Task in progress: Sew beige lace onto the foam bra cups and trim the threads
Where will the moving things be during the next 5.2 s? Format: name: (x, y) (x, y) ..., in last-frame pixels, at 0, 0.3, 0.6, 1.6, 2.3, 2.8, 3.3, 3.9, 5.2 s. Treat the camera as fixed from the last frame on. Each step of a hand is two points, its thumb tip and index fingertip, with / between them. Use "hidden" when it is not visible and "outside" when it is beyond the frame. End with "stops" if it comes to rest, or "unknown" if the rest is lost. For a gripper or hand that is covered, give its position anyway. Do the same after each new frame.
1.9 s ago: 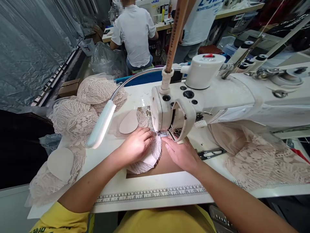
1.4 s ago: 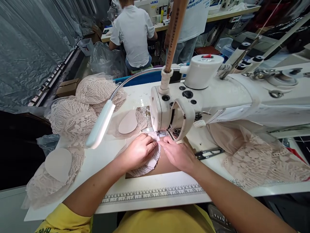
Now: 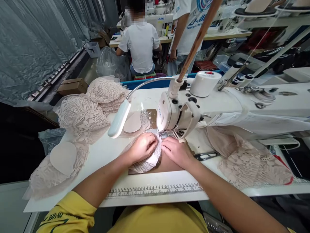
beige lace-covered foam bra cup: (146, 154) (146, 155) (147, 155) (147, 152) (147, 151) (147, 148) (146, 142) (146, 139) (145, 142)
left hand: (158, 143)/(155, 147) (157, 143)/(154, 148) (157, 144)/(157, 147) (157, 146)/(161, 144) (157, 145)/(161, 141) (157, 143)/(162, 141) (156, 141)/(159, 135) (148, 151)/(152, 141) (142, 152)/(142, 153)
right hand: (163, 145)/(162, 149) (161, 144)/(161, 143) (163, 144)/(160, 146) (168, 145)/(160, 142) stops

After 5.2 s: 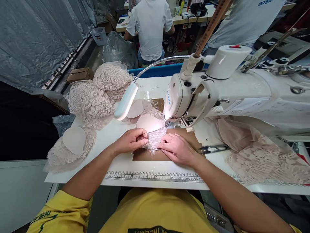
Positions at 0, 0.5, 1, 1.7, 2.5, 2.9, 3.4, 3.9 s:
left hand: (148, 139)/(147, 140) (148, 150)/(154, 146) (160, 137)/(166, 131) (162, 139)/(166, 130) (162, 142)/(167, 134) (162, 137)/(167, 130) stops
right hand: (162, 148)/(158, 148) (170, 141)/(163, 140) (177, 140)/(166, 136) (179, 137)/(168, 133) (176, 137)/(167, 132) (175, 135)/(167, 130) (175, 140)/(167, 139) (175, 143)/(167, 142)

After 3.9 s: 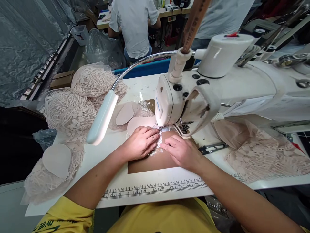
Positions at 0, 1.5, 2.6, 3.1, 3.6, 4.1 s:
beige lace-covered foam bra cup: (144, 132) (142, 124) (141, 131) (142, 130) (141, 132) (140, 135)
left hand: (157, 144)/(162, 136) (155, 137)/(153, 129) (159, 144)/(161, 133) (141, 145)/(147, 146) (151, 143)/(141, 147) (151, 147)/(143, 150)
right hand: (172, 148)/(163, 148) (172, 139)/(161, 133) (170, 138)/(162, 135) (167, 141)/(158, 136) (161, 147)/(157, 134) (153, 145)/(158, 147)

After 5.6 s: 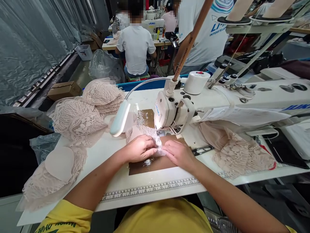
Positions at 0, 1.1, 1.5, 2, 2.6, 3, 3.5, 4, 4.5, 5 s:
beige lace-covered foam bra cup: (143, 138) (142, 132) (141, 128) (138, 126) (156, 168) (154, 166) (154, 175) (154, 173) (154, 173) (155, 176)
black metal thread snips: (202, 150) (202, 150) (202, 150) (202, 150) (196, 146) (192, 147) (167, 148) (165, 145) (164, 148) (163, 150)
left hand: (157, 150)/(158, 149) (153, 145)/(158, 141) (149, 140)/(157, 134) (149, 138)/(151, 130) (156, 161)/(161, 148) (158, 149)/(156, 145) (159, 154)/(150, 150) (159, 151)/(158, 152) (160, 153)/(159, 154) (162, 157)/(150, 158)
right hand: (164, 149)/(161, 150) (163, 148)/(160, 147) (162, 146)/(158, 140) (179, 148)/(170, 143) (205, 150)/(193, 143) (198, 150)/(187, 143) (160, 151)/(161, 152) (165, 147)/(158, 142) (161, 150)/(157, 149) (159, 152)/(157, 152)

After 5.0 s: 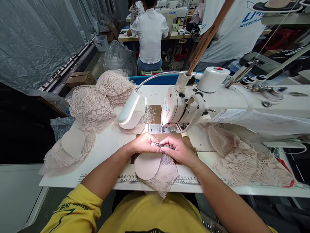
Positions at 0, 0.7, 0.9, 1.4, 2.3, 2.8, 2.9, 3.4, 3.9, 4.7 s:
beige lace-covered foam bra cup: (155, 169) (159, 171) (163, 172) (160, 177) (163, 178) (159, 178) (165, 181) (169, 180) stops
beige lace-covered foam bra cup: (133, 122) (133, 122) (133, 122) (133, 122) (133, 122) (141, 129) (139, 132) (140, 157) (138, 162) (139, 164)
black metal thread snips: (166, 146) (167, 144) (170, 147) (169, 151) (168, 148) (155, 173) (159, 171) (160, 144) (157, 141) (158, 142)
left hand: (164, 152)/(153, 152) (150, 147)/(157, 139) (150, 144)/(151, 138) (160, 151)/(155, 151) (162, 150)/(156, 154) (144, 126)/(144, 116) (142, 129)/(142, 120) (145, 141)/(144, 141) (154, 146)/(149, 146) (155, 146)/(152, 148)
right hand: (161, 147)/(160, 147) (161, 148)/(161, 146) (162, 146)/(163, 150) (164, 150)/(161, 147) (164, 146)/(161, 146) (161, 164)/(154, 166) (167, 165)/(164, 169) (154, 144)/(155, 144) (155, 142)/(152, 139) (157, 142)/(155, 142)

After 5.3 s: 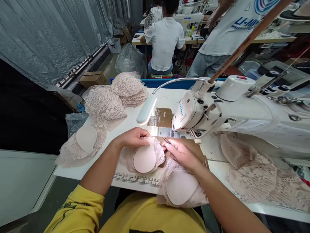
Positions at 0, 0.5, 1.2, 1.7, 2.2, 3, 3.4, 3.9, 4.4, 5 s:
beige lace-covered foam bra cup: (144, 159) (144, 157) (141, 166) (146, 162) (147, 160) (148, 163) (148, 165) (150, 166) (151, 159) (150, 154)
black metal thread snips: (169, 144) (174, 145) (175, 146) (171, 145) (169, 146) (167, 145) (166, 149) (168, 148) (194, 151) (208, 170)
left hand: (149, 144)/(148, 143) (149, 140)/(150, 142) (149, 151)/(150, 151) (161, 149)/(158, 148) (163, 147)/(161, 148) (162, 149)/(159, 150) (163, 152)/(156, 152) (161, 151)/(162, 149) (148, 123)/(151, 133) (145, 148)/(139, 147)
right hand: (164, 146)/(163, 150) (167, 144)/(177, 152) (166, 146)/(171, 150) (165, 146)/(161, 142) (165, 147)/(161, 143) (165, 147)/(163, 145) (163, 149)/(161, 148) (162, 149)/(160, 145) (183, 151)/(184, 151) (197, 168)/(195, 165)

